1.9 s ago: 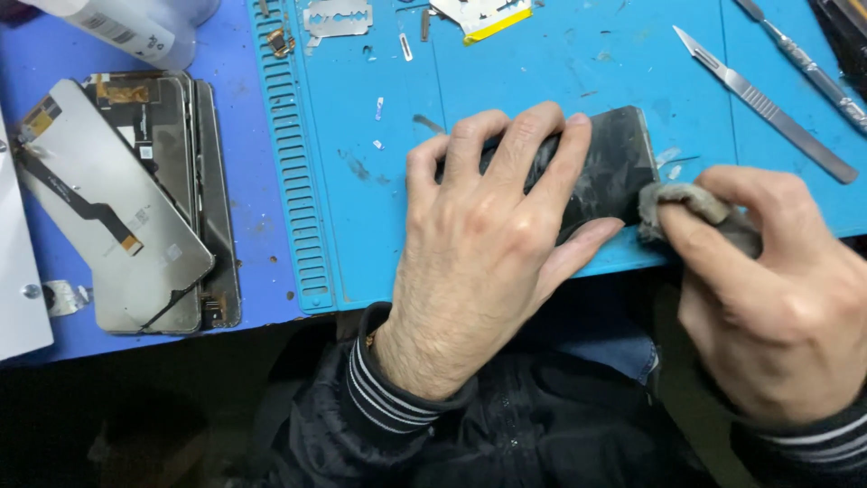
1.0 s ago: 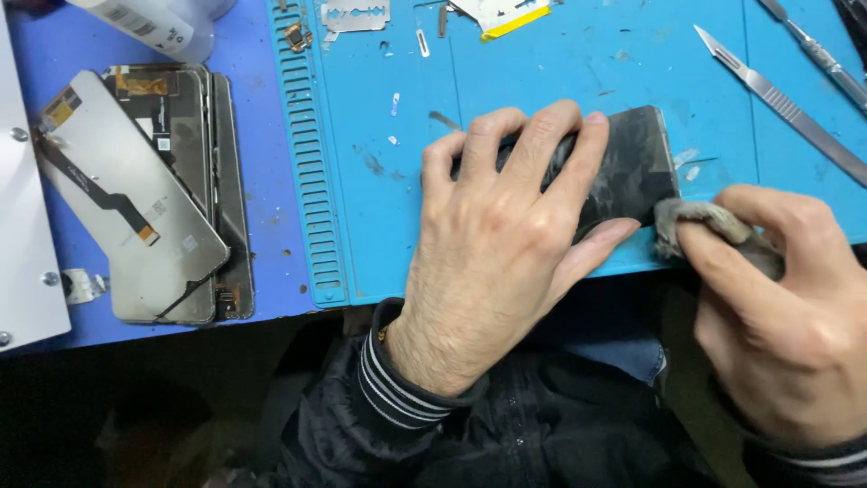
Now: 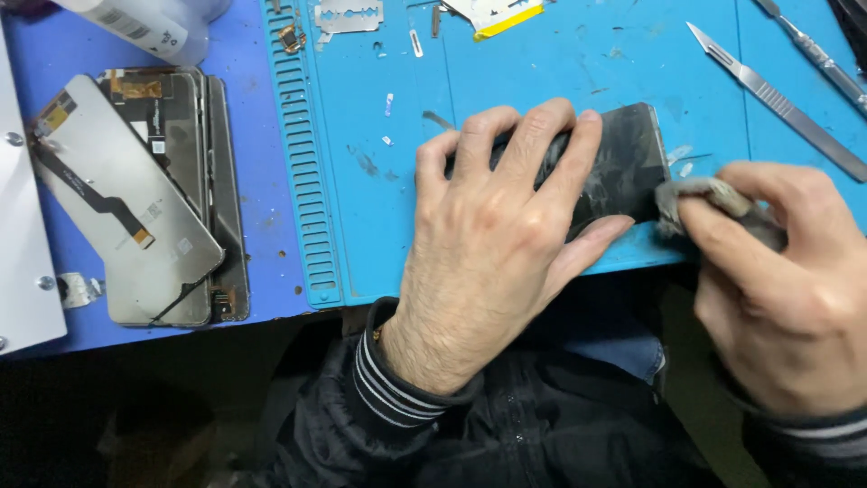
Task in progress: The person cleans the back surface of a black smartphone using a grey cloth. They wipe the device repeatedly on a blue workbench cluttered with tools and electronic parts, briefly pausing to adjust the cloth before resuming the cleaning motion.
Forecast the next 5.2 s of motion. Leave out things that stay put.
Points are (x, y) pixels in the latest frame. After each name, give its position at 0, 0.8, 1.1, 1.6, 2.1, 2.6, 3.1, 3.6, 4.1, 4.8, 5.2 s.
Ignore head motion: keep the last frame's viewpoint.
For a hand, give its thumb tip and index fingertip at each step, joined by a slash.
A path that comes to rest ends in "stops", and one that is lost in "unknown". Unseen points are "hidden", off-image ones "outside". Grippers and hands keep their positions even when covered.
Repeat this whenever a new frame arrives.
grey cleaning cloth: (707, 202) (696, 205) (823, 212) (725, 225) (721, 225) (721, 220) (727, 216) (707, 221) (730, 210) (710, 218) (715, 219)
right hand: (726, 218)/(682, 196) (710, 214)/(670, 195) (770, 239)/(789, 196) (712, 244)/(691, 211) (713, 247)/(683, 228) (711, 242)/(683, 226) (713, 236)/(693, 225) (696, 243)/(672, 225) (716, 228)/(696, 216) (692, 237)/(674, 234) (698, 237)/(677, 232)

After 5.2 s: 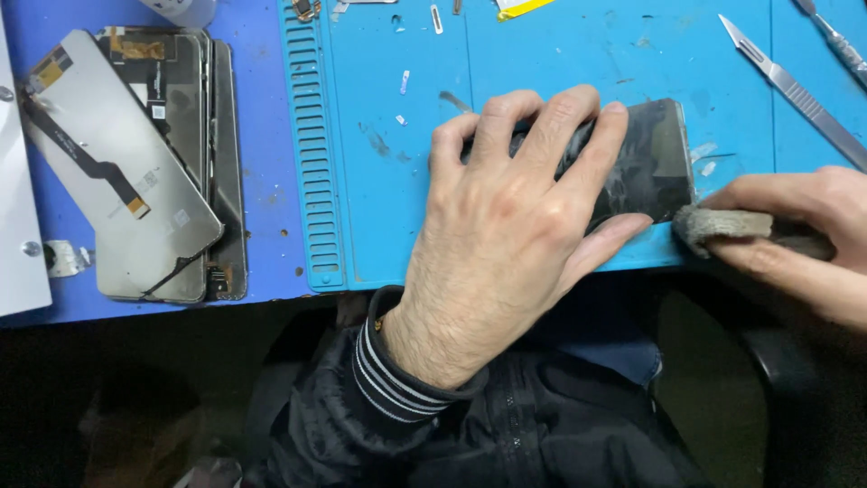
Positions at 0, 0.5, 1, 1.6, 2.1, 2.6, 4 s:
grey cleaning cloth: (729, 226) (732, 220) (754, 223) (699, 227) (712, 233) (721, 223) (706, 218)
left hand: (641, 219)/(606, 115) (640, 218)/(609, 113) (643, 220)/(613, 114) (637, 219)/(607, 113) (640, 219)/(609, 114) (634, 208)/(610, 112) (614, 227)/(601, 120)
right hand: (712, 244)/(688, 239) (714, 235)/(696, 238) (736, 240)/(706, 231) (708, 257)/(671, 207) (697, 252)/(674, 244) (700, 236)/(685, 245) (679, 231)/(671, 257)

